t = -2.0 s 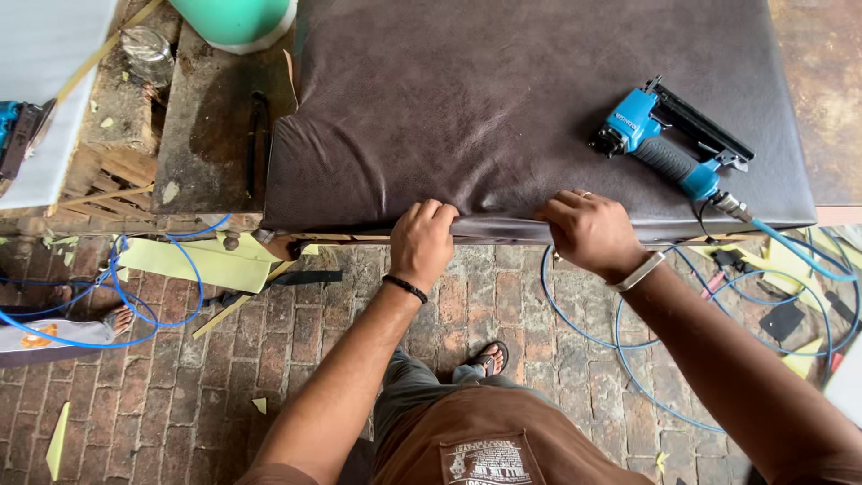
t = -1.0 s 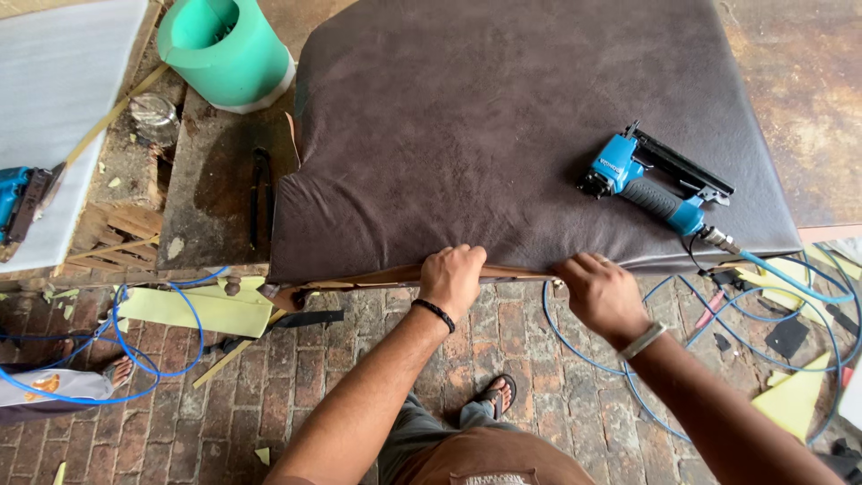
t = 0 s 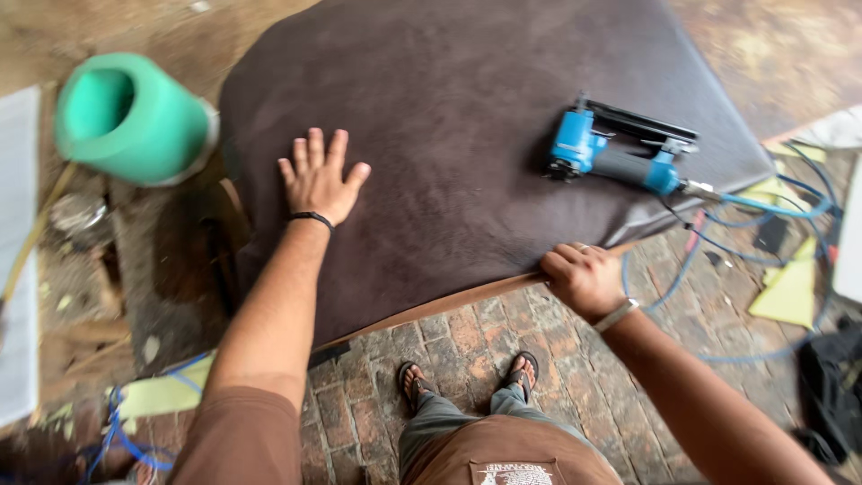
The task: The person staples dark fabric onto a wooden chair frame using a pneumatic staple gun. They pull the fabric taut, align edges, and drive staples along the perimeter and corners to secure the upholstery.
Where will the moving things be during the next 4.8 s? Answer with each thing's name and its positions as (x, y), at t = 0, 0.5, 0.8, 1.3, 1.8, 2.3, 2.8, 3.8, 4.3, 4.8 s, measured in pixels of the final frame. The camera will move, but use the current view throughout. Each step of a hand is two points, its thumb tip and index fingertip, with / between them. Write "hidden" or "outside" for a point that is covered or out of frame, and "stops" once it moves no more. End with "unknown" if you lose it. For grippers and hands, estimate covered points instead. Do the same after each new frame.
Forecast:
blue pneumatic staple gun: (617, 145) (617, 145) (617, 145) (618, 197) (567, 311) (546, 320) (669, 294) (732, 276) (730, 267) (680, 310)
chair panel covered in dark brown fabric: (458, 135) (438, 145) (441, 155) stops
left hand: (365, 167)/(338, 131) (543, 264)/(551, 215) (541, 270)/(559, 217) (532, 269)/(549, 219) (525, 264)/(553, 211) (503, 254)/(552, 209) (661, 218)/(674, 171) (676, 219)/(723, 194) (662, 215)/(710, 193) (647, 227)/(698, 175)
right hand: (547, 270)/(556, 273) (551, 274)/(556, 274) (582, 281)/(580, 268) (605, 227)/(630, 180) (566, 342)/(568, 298) (553, 343)/(554, 308) (653, 287)/(635, 279) (722, 291)/(736, 275) (725, 287)/(733, 254) (673, 307)/(653, 306)

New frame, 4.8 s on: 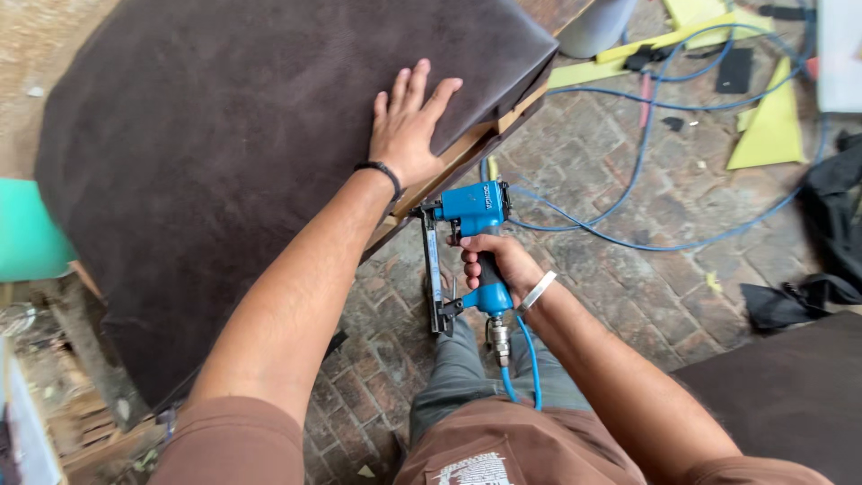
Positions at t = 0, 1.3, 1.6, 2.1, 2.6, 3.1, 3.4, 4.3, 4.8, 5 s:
blue pneumatic staple gun: (469, 245) (490, 225) (479, 203) (439, 235) (418, 261) (496, 221) (511, 190) (513, 185) (497, 215) (482, 208)
left hand: (432, 160)/(453, 85) (432, 167)/(447, 105) (419, 161)/(441, 109) (396, 149)/(415, 105) (385, 132)/(412, 92) (411, 141)/(430, 105) (436, 151)/(445, 110) (434, 154)/(444, 108) (431, 144)/(442, 95) (426, 162)/(445, 97)
right hand: (464, 243)/(453, 245) (501, 215)/(474, 212) (494, 193)/(475, 197) (452, 225)/(436, 226) (429, 246)/(409, 252) (510, 215)/(480, 203) (537, 183)/(513, 177) (537, 169)/(539, 191) (518, 198)/(487, 198) (502, 189)/(490, 199)

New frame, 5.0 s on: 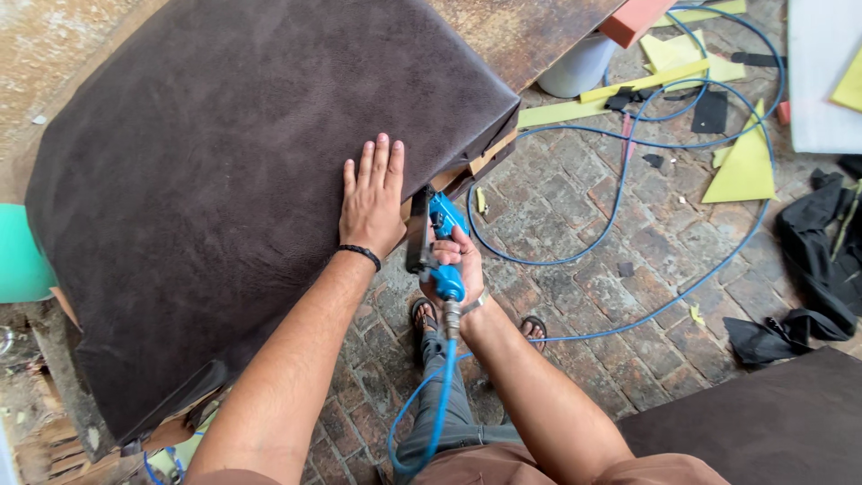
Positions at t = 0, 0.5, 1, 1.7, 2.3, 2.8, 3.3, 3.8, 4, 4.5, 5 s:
blue pneumatic staple gun: (439, 242) (440, 248) (477, 286) (438, 309) (328, 365) (306, 380) (300, 371) (287, 367) (293, 372) (303, 360) (417, 337)
left hand: (382, 201)/(397, 141) (392, 197)/(385, 146) (394, 209)/(369, 157) (249, 288)/(228, 251) (250, 322)/(236, 269) (249, 347)/(225, 297) (253, 343)/(228, 288) (203, 330)/(217, 291) (203, 328)/(219, 290) (205, 321)/(207, 276) (332, 253)/(314, 207)
right hand: (459, 224)/(446, 234) (456, 234)/(432, 236) (492, 276)/(467, 273) (454, 296)/(430, 292) (334, 361)/(312, 351) (294, 399)/(285, 377) (288, 379)/(279, 366) (278, 401)/(281, 386) (281, 401)/(285, 391) (293, 390)/(297, 375) (399, 346)/(399, 338)

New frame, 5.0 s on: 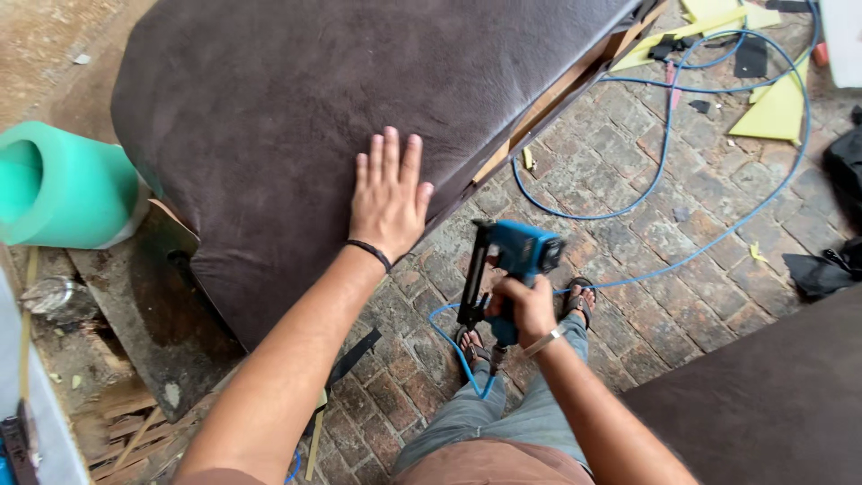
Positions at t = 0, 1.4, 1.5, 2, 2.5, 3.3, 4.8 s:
blue pneumatic staple gun: (509, 269) (456, 254) (448, 262) (421, 282) (448, 254) (499, 199) (517, 214)
left hand: (429, 179)/(411, 131) (423, 205)/(434, 144) (412, 197)/(431, 144) (395, 171)/(420, 129) (389, 169)/(411, 122) (405, 164)/(420, 119) (401, 153)/(418, 113)
right hand: (493, 279)/(489, 274) (475, 245)/(455, 242) (464, 251)/(445, 252) (437, 268)/(409, 273) (450, 257)/(433, 255) (513, 216)/(495, 169) (530, 232)/(523, 196)

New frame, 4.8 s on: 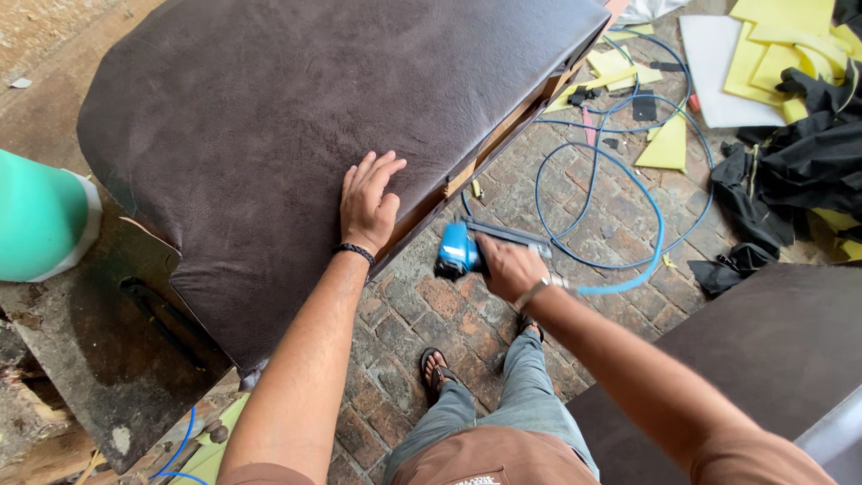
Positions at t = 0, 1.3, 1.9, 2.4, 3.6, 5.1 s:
blue pneumatic staple gun: (481, 251) (484, 348) (458, 292) (470, 247) (632, 122) (669, 95)
chair panel covered in dark brown fabric: (317, 128) (338, 110) (334, 112) (336, 99) outside outside
left hand: (390, 192)/(402, 161) (235, 234)/(187, 213) (196, 245)/(168, 242) (242, 281)/(203, 284) (524, 131)/(511, 100) (641, 21)/(635, 9)
right hand: (494, 264)/(483, 235) (503, 376)/(497, 340) (453, 329)/(466, 299) (468, 285)/(475, 262) (626, 153)/(636, 149) (645, 90)/(656, 93)

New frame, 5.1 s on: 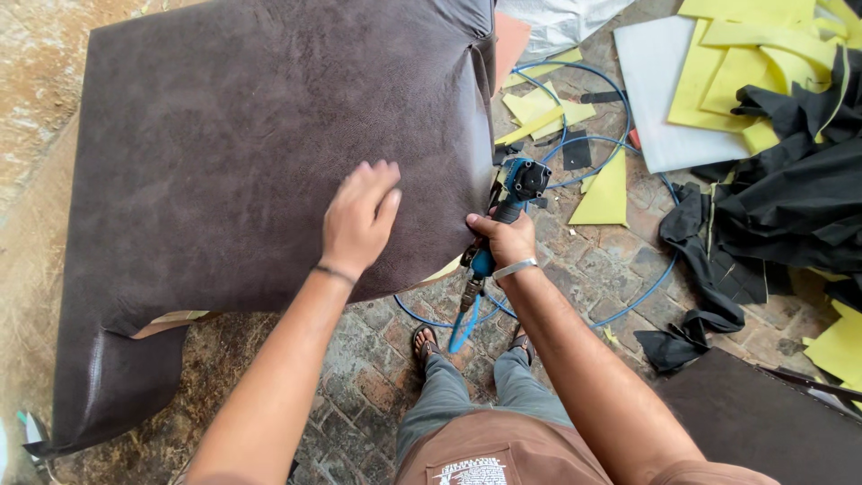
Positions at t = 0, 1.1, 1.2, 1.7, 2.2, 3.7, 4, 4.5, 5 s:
blue pneumatic staple gun: (506, 213) (485, 241) (493, 236) (599, 216) (578, 132) (542, 135) (538, 143) (537, 141) (534, 133)
chair panel covered in dark brown fabric: (276, 162) (315, 142) stops
left hand: (396, 195)/(395, 170) (449, 210)/(428, 132) (455, 209)/(433, 129) (509, 116)/(488, 76) (510, 101)/(477, 62) (501, 124)/(454, 77) (498, 123)/(453, 78) (498, 123)/(452, 80) (496, 150)/(429, 114)
right hand: (472, 218)/(493, 211) (481, 257)/(475, 247) (488, 251)/(483, 243) (582, 223)/(584, 221) (560, 159)/(584, 153) (529, 162)/(534, 156) (530, 169)/(533, 163) (525, 167)/(527, 164) (534, 164)/(527, 151)

